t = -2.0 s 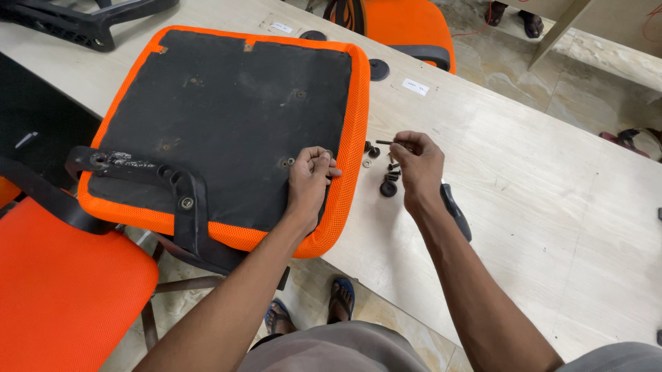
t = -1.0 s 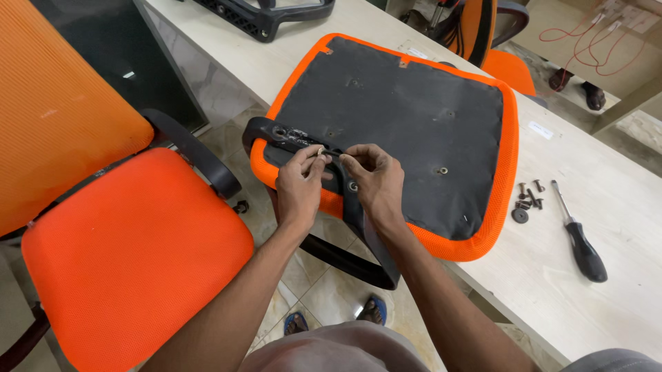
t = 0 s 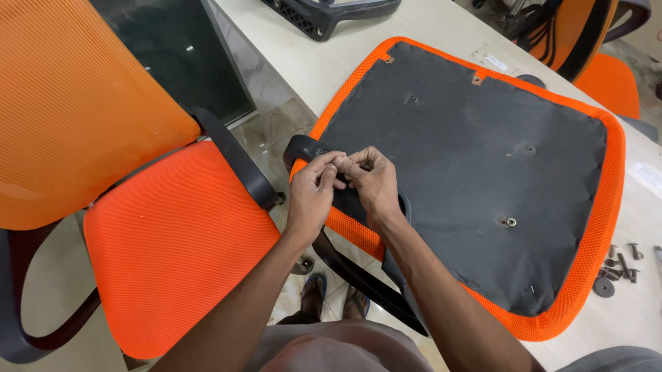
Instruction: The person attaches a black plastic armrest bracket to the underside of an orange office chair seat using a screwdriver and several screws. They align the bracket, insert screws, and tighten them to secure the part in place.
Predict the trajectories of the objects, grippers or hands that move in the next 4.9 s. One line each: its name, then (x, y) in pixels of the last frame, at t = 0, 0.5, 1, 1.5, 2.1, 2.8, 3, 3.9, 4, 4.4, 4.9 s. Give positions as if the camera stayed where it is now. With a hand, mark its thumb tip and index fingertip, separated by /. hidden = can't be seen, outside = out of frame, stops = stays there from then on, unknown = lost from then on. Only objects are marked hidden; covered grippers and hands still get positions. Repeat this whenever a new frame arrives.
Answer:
long dark screw: (335, 170) (322, 165) hidden hidden hidden hidden hidden hidden hidden hidden hidden
black plastic armrest bracket with white markings: (399, 205) (399, 209) (389, 201) (389, 200) (394, 196) (395, 197) (394, 198) (396, 193) stops
left hand: (336, 166)/(344, 155) (303, 156)/(302, 141) (296, 158)/(297, 144) (292, 157)/(280, 146) (290, 169)/(288, 184) (293, 171)/(293, 185) (291, 168)/(290, 178) (291, 171)/(296, 187) (290, 168)/(295, 185) (293, 166)/(288, 155) (318, 179)/(309, 150)
right hand: (340, 156)/(348, 163) (330, 163)/(330, 167) (310, 161)/(317, 163) (311, 157)/(324, 156) (314, 154)/(318, 147) (307, 152)/(328, 155) (307, 153)/(328, 157) (314, 152)/(326, 153) (312, 150)/(331, 156) (308, 155)/(319, 148) (309, 154)/(321, 140)

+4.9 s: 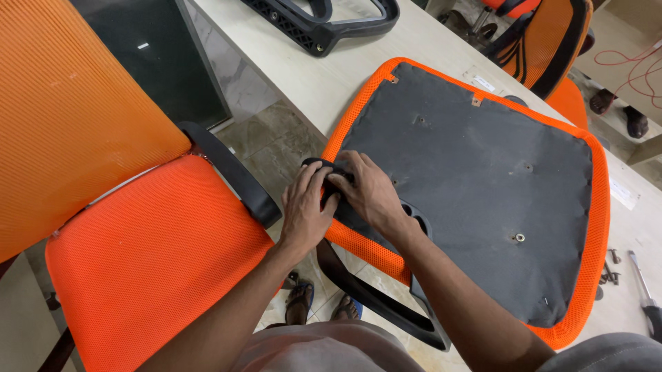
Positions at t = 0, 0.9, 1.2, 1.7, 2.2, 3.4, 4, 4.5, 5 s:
left hand: (335, 198)/(326, 168) (337, 198)/(323, 161) (336, 198)/(323, 162) (332, 198)/(322, 162) (332, 197)/(323, 162) (329, 192)/(322, 160) (326, 191)/(321, 161) stops
right hand: (334, 175)/(344, 160) (331, 177)/(337, 164) (331, 175)/(350, 175) (329, 181)/(342, 168) (335, 173)/(339, 171) (332, 179)/(340, 161) (335, 178)/(339, 171) (329, 178)/(344, 177) (331, 176)/(347, 176)

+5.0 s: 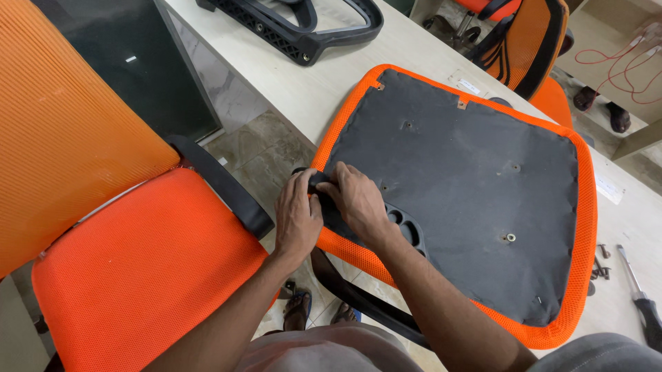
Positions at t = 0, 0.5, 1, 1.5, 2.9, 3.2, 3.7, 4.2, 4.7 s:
black-handled screwdriver: (643, 303) (643, 303) (643, 303) (643, 303) (643, 303) (643, 303) (643, 303) (643, 303) (617, 313)
left hand: (316, 198)/(312, 169) (316, 199)/(312, 169) (315, 199)/(313, 170) (313, 200)/(312, 171) (309, 199)/(309, 171) (310, 199)/(308, 171) (339, 196)/(345, 173) (466, 245)/(476, 234) (561, 286)/(565, 265)
right hand: (323, 184)/(339, 183) (325, 188)/(337, 172) (328, 181)/(332, 178) (328, 184)/(343, 183) (328, 185)/(332, 179) (322, 190)/(336, 171) (365, 191)/(370, 187) (510, 240)/(511, 237) (604, 337)/(639, 339)

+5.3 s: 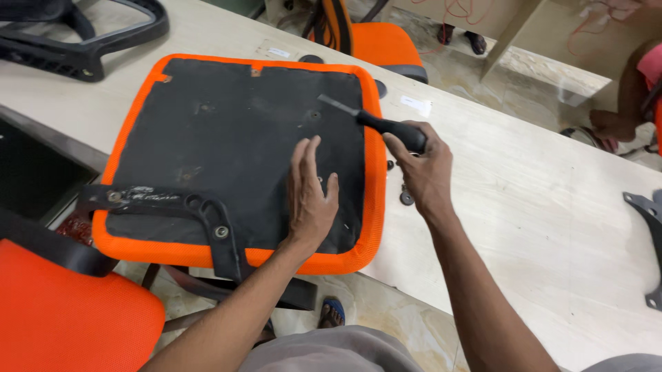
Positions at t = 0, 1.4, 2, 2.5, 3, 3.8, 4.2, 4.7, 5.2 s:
black-handled screwdriver: (376, 123) (90, 90) (89, 101) (98, 99) (82, 104) (86, 106) (86, 105) (82, 112) (95, 113)
long dark screw: (115, 196) (115, 196) (115, 196) (122, 185) (129, 174) (130, 175) (130, 175) hidden hidden
left hand: (334, 175)/(315, 138) (138, 194)/(128, 174) (137, 189)/(127, 165) (145, 158)/(145, 153) (147, 160)/(147, 157) (148, 166)/(144, 159) (145, 164)/(143, 157) (149, 168)/(151, 163) (151, 166)/(144, 160)
right hand: (388, 138)/(397, 134) (82, 76)/(100, 68) (71, 95)/(93, 68) (79, 109)/(107, 92) (64, 118)/(76, 98) (69, 133)/(86, 111) (78, 127)/(89, 111) (74, 130)/(78, 113) (96, 135)/(112, 118)

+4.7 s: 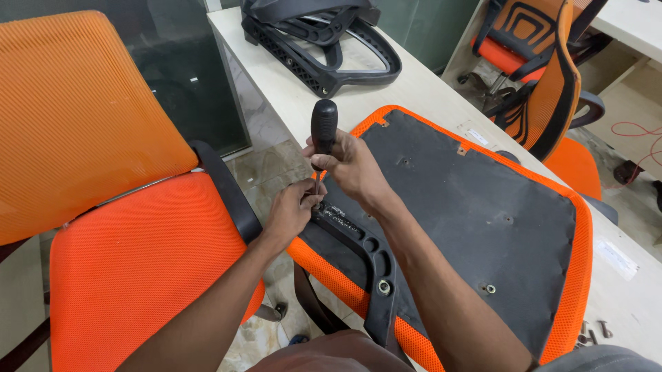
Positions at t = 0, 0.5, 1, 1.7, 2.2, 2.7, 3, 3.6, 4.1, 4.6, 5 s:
right hand: (304, 157)/(308, 142) (308, 162)/(322, 151) (307, 158)/(315, 150) (309, 160)/(326, 150) (307, 156)/(312, 144) (307, 162)/(314, 152) (312, 160)/(315, 150) (309, 157)/(320, 144) (311, 153)/(311, 139) (317, 158)/(326, 147) (311, 159)/(324, 151)

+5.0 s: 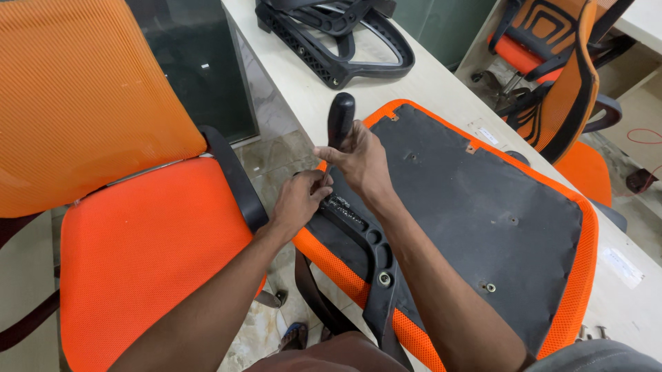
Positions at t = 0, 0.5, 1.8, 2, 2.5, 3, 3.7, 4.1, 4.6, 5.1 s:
right hand: (323, 151)/(336, 143) (311, 144)/(325, 135) (319, 151)/(327, 138) (323, 145)/(329, 136) (323, 144)/(323, 131) (321, 138)/(342, 133) (317, 131)/(326, 89) (328, 117)/(336, 73) (325, 113)/(327, 79) (333, 112)/(331, 87)

